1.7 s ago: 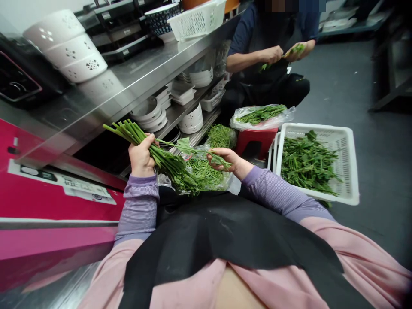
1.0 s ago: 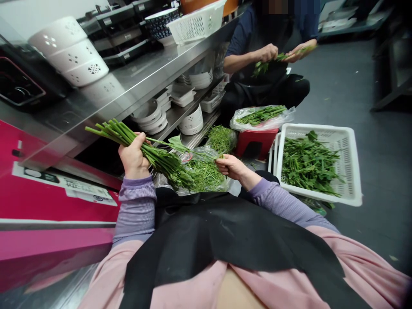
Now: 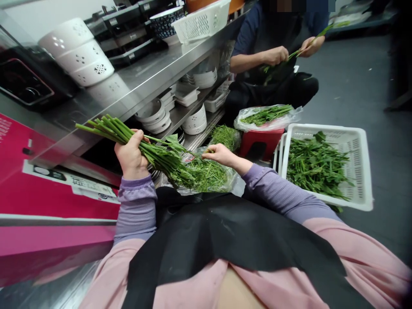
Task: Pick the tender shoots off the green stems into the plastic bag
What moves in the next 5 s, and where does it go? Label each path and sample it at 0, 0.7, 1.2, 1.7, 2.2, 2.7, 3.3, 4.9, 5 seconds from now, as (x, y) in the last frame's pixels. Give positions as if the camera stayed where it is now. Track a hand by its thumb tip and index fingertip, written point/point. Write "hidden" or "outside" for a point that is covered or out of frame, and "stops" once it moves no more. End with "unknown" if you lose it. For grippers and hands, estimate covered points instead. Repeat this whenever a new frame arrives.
bunch of leafy green stems: (142, 149) (146, 151) (154, 153) (163, 152) (159, 151) (177, 162) (181, 164) (139, 163) (147, 160)
left hand: (143, 129)/(137, 134) (147, 130)/(141, 135) (154, 135)/(150, 136) (169, 140)/(165, 139) (163, 140)/(159, 140) (182, 145)/(179, 146) (187, 147)/(183, 148) (131, 143)/(125, 147) (146, 140)/(139, 143)
right hand: (201, 155)/(203, 157) (199, 160)/(201, 161) (196, 151)/(199, 152) (196, 167)/(197, 168) (212, 152)/(215, 156) (193, 159)/(193, 161) (189, 157)/(192, 158) outside (385, 34)/(374, 66)

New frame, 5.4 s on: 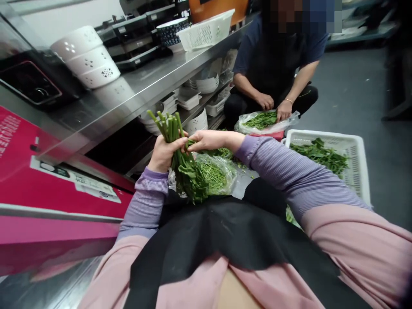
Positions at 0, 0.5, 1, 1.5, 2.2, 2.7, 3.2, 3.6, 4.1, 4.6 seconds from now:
bunch of leafy green stems: (182, 156) (165, 156) (158, 154) (162, 155) (137, 151) (146, 153) (142, 153) stops
left hand: (188, 139)/(187, 134) (162, 138)/(160, 136) (155, 137)/(153, 137) (159, 138)/(156, 137) (109, 135)/(108, 135) (109, 133)/(106, 135) (114, 136)/(111, 138) (98, 135)/(98, 136) (102, 134)/(104, 138) (106, 131)/(104, 134)
right hand: (187, 153)/(187, 155) (192, 160)/(189, 160) (192, 162)/(189, 159) (193, 163)/(190, 161) (223, 154)/(224, 153) (205, 152)/(202, 151) (205, 147)/(202, 147) (216, 154)/(217, 149) (205, 156)/(204, 156) (219, 160)/(223, 158)

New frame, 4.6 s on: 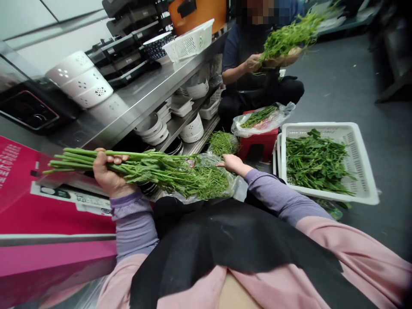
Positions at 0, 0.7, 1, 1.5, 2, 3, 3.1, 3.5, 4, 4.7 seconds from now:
bunch of leafy green stems: (138, 167) (147, 167) (145, 167) (161, 166) (160, 167) (182, 173) (182, 173) (185, 173) (178, 172) (175, 168)
left hand: (101, 151)/(100, 154) (119, 153)/(119, 153) (120, 153)/(119, 154) (144, 147)/(142, 149) (153, 151)/(151, 152) (183, 153)/(180, 154) (181, 153)/(179, 154) (187, 155)/(185, 156) (176, 150)/(173, 151) (175, 150)/(174, 149)
right hand: (218, 163)/(222, 161) (202, 156)/(199, 157) (218, 143)/(219, 146) (192, 170)/(195, 173) (216, 131)/(220, 139) (215, 129)/(211, 133) (214, 126)/(210, 135) (203, 139)/(192, 144) (214, 141)/(215, 147) (191, 164)/(189, 162)

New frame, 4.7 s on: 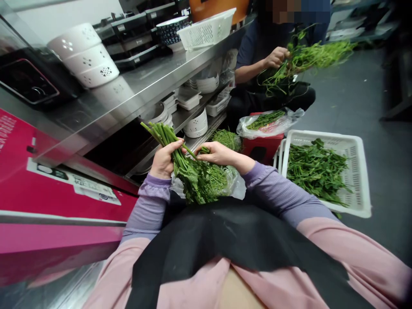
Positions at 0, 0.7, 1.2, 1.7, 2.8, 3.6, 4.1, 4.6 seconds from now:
bunch of leafy green stems: (181, 161) (183, 164) (184, 168) (176, 165) (166, 157) (138, 138) (135, 132) (142, 138)
left hand: (183, 142)/(182, 141) (187, 148)/(184, 148) (188, 148)/(184, 148) (171, 148)/(170, 146) (160, 133)/(156, 134) (141, 119)/(135, 120) (130, 114)/(127, 114) (140, 121)/(136, 121)
right hand: (197, 159)/(194, 156) (237, 145)/(235, 148) unknown

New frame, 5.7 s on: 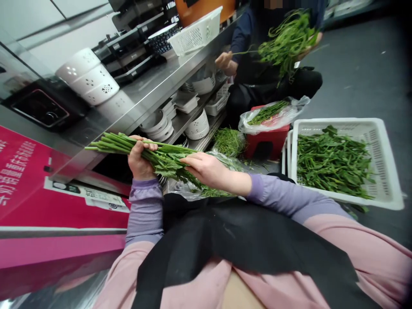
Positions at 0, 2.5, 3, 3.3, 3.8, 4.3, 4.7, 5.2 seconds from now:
bunch of leafy green stems: (154, 155) hidden hidden (140, 151) (143, 152) (156, 158) (167, 165) (179, 168)
right hand: (187, 170)/(180, 168) (229, 154)/(228, 154) (214, 163)/(210, 163) (222, 152)/(221, 160) (224, 150)/(219, 142) (208, 161)/(208, 165) (215, 145)/(217, 149) (202, 159)/(204, 162)

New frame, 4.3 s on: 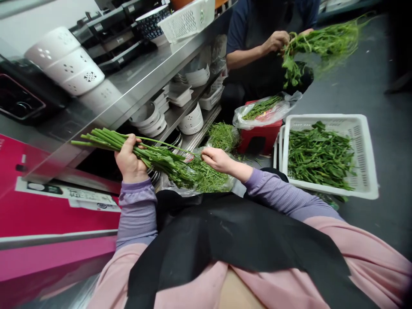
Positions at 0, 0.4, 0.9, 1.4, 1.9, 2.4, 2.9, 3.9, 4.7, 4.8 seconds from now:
bunch of leafy green stems: (147, 154) (159, 162) (172, 164) (176, 170) (171, 161) (154, 158) (173, 163) (182, 167) (159, 173) (153, 176)
left hand: (134, 137)/(130, 138) (154, 143)/(149, 145) (165, 146)/(163, 147) (176, 147)/(171, 145) (157, 142)/(155, 143) (153, 142)/(150, 144) (171, 142)/(169, 144) (187, 143)/(183, 144) (164, 153)/(162, 151) (160, 152)/(158, 150)
right hand: (202, 157)/(203, 160) (210, 141)/(211, 145) (196, 155)/(199, 157) (201, 154)/(202, 153) (202, 168)/(201, 172) (224, 142)/(226, 144) (190, 154)/(193, 152) (183, 167)/(188, 164) (264, 70)/(268, 73) (268, 69)/(274, 69)

